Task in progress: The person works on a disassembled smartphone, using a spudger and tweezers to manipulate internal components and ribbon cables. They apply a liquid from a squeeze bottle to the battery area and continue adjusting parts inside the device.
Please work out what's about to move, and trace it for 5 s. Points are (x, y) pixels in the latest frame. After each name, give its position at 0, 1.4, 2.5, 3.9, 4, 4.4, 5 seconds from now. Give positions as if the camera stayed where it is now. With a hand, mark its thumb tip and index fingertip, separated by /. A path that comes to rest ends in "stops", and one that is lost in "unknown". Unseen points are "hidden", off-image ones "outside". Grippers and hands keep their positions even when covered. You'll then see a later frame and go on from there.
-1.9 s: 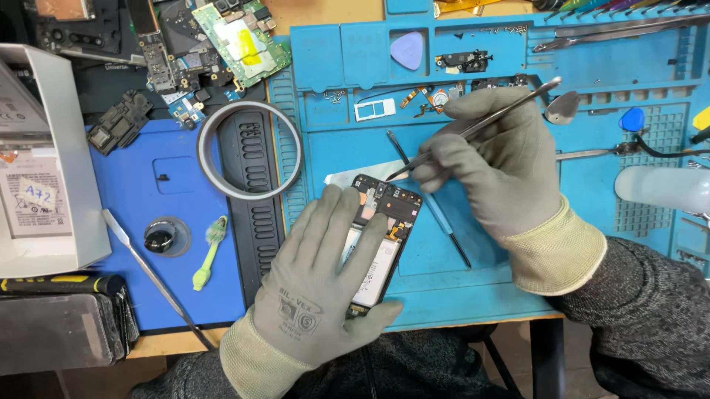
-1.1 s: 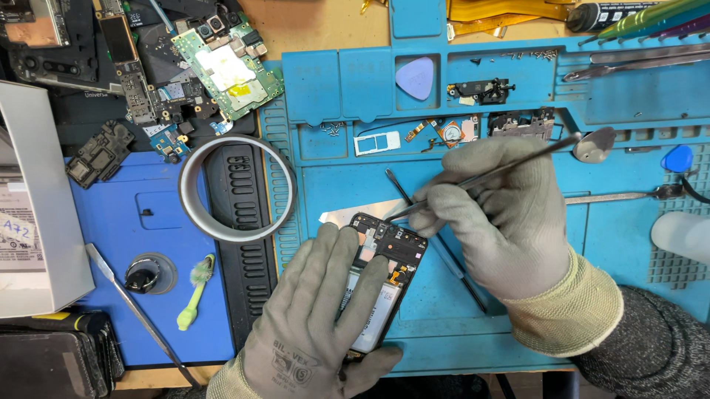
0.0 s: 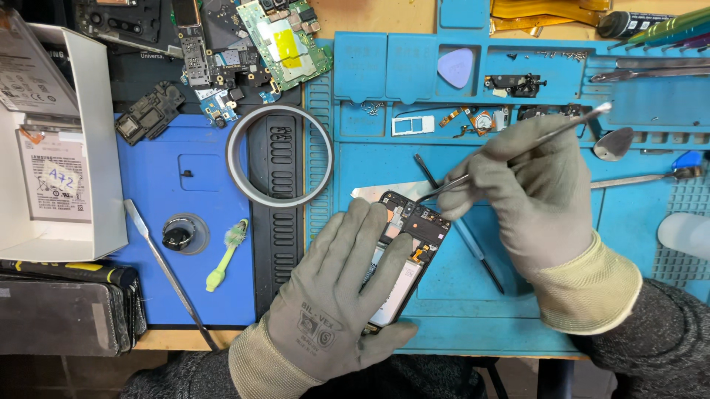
metal spudger: (514, 153) (513, 243) hidden (524, 212) (518, 232) (490, 265) (485, 267)
left hand: (417, 333)/(409, 238) (404, 332)/(397, 235) (396, 341)/(391, 243) (413, 330)/(405, 236) stops
right hand: (476, 157)/(500, 151) (457, 231)/(462, 262) (396, 182)/(384, 181) (468, 233)/(469, 236) (452, 224)/(459, 251) (444, 248)/(467, 266) (436, 240)/(432, 232)

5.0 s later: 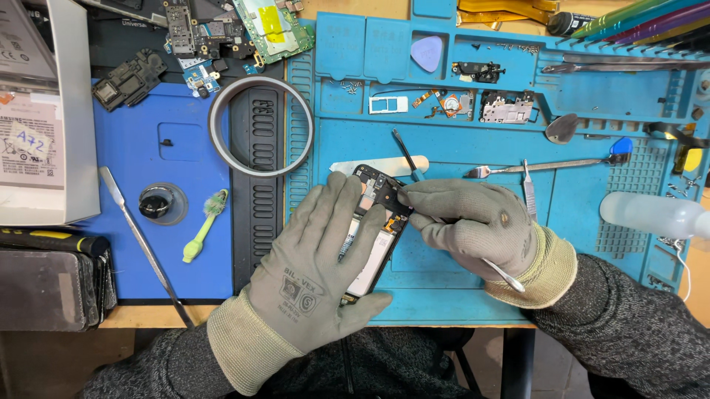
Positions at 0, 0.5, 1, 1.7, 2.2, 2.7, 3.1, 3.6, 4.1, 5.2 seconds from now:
metal spudger: (459, 239) (477, 225) (513, 165) (466, 183) stops
translucent squeeze bottle: (660, 214) (660, 214) (660, 214) (660, 214) (678, 229) outside (588, 93) (524, 108) (511, 102) (508, 101)
left hand: (392, 300)/(385, 208) (389, 304)/(382, 211) (389, 299)/(388, 209) (384, 322)/(384, 221) (385, 320)/(385, 228) (390, 322)/(389, 222) (390, 313)/(393, 219) (396, 297)/(391, 208) (389, 292)/(391, 205) (392, 290)/(391, 204)
right hand: (415, 216)/(411, 206) (424, 212)/(448, 237) (469, 165)/(505, 140) (490, 214)/(513, 189) (620, 221)/(670, 208) outside (644, 87)/(574, 38) (540, 105)/(514, 76) (523, 102)/(507, 74) (522, 100)/(504, 76)

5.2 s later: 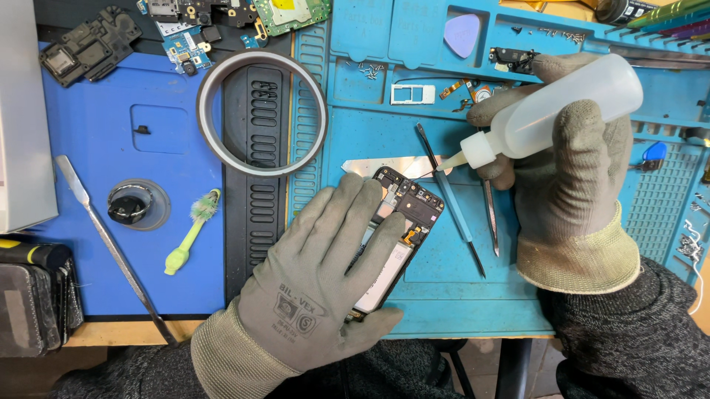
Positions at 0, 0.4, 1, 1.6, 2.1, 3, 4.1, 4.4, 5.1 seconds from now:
right hand: (581, 112)/(545, 76) (573, 104)/(535, 67) (570, 100)/(533, 67) (569, 98)/(532, 67) (570, 102)/(532, 68) (568, 101)/(532, 66) (581, 97)/(535, 73) stops

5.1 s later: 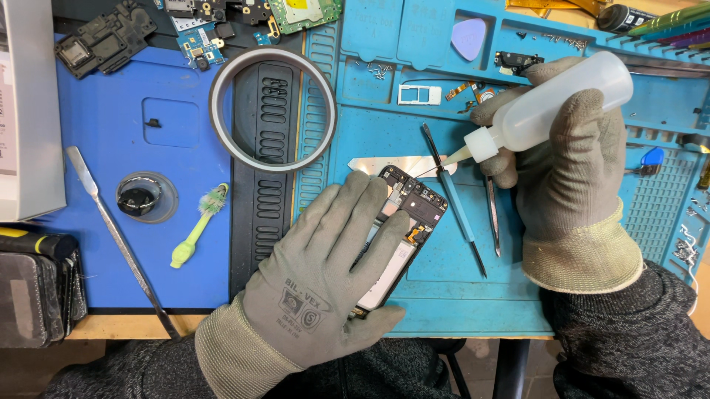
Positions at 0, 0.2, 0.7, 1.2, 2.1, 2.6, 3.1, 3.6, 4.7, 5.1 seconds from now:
metal spudger: (489, 191) (489, 191) (489, 191) (489, 191) (489, 191) (489, 191) (489, 191) (489, 191) (489, 191) (485, 207)
translucent squeeze bottle: (554, 105) (553, 105) (554, 104) (555, 104) (558, 103) (552, 105) (608, 124) outside (651, 235) (651, 235)
left hand: (406, 314)/(405, 213) (407, 315)/(405, 213) (405, 315)/(405, 213) (404, 314)/(405, 213) (405, 314)/(405, 214) (403, 317)/(405, 215) (400, 318)/(405, 214) (395, 326)/(405, 221) (385, 330)/(391, 232) (385, 339)/(393, 232)
right hand: (588, 97)/(542, 81) (588, 95)/(542, 83) (588, 97)/(540, 83) (591, 97)/(540, 83) (592, 93)/(543, 80) (582, 93)/(539, 80) (673, 133)/(623, 83) (702, 366)/(673, 223) (481, 223)/(511, 215) (489, 211)/(507, 229)

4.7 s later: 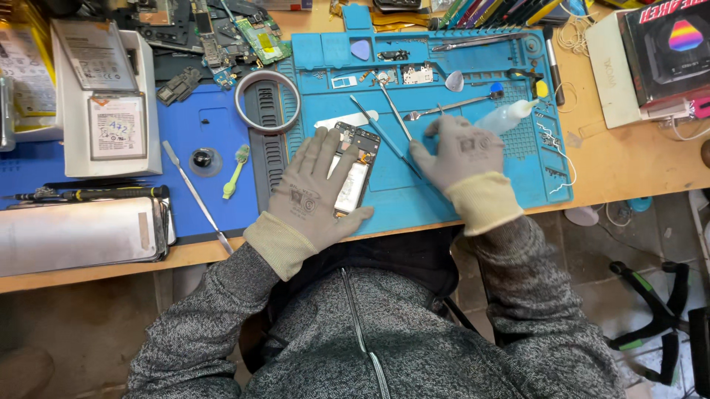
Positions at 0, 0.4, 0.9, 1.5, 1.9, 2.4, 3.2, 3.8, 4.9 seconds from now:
metal spudger: (401, 124) (407, 124) (405, 93) (412, 72) (403, 64) (399, 76) (395, 96) (391, 114) (391, 87)
left hand: (370, 211)/(356, 146) (370, 211)/(356, 145) (371, 205)/(357, 140) (369, 189)/(357, 135) (368, 180)/(357, 133) stops
right hand: (415, 144)/(434, 138) (417, 135)/(435, 147) (376, 111)/(388, 100) (397, 92)/(397, 88) (391, 94)/(410, 83) (386, 112)/(401, 106) (382, 123)/(398, 131) (382, 145)/(390, 142) (386, 117)/(386, 113)

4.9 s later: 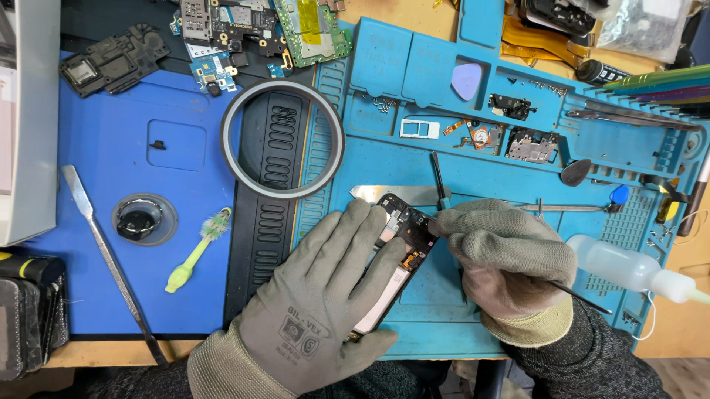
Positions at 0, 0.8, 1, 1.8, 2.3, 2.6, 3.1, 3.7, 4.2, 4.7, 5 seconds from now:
metal spudger: (519, 266) (500, 285) (498, 286) (534, 245) (500, 295) (435, 316) (523, 214) (521, 262) (487, 302) (493, 290) (514, 236)
right hand: (467, 249)/(469, 245) (462, 266)/(459, 260) (457, 266)/(457, 268) (476, 238)/(499, 241) (446, 267)/(451, 269) (411, 280)/(419, 289) (484, 217)/(521, 219) (454, 248)/(475, 263) (445, 284)/(425, 271) (439, 285)/(458, 288) (452, 233)/(475, 241)

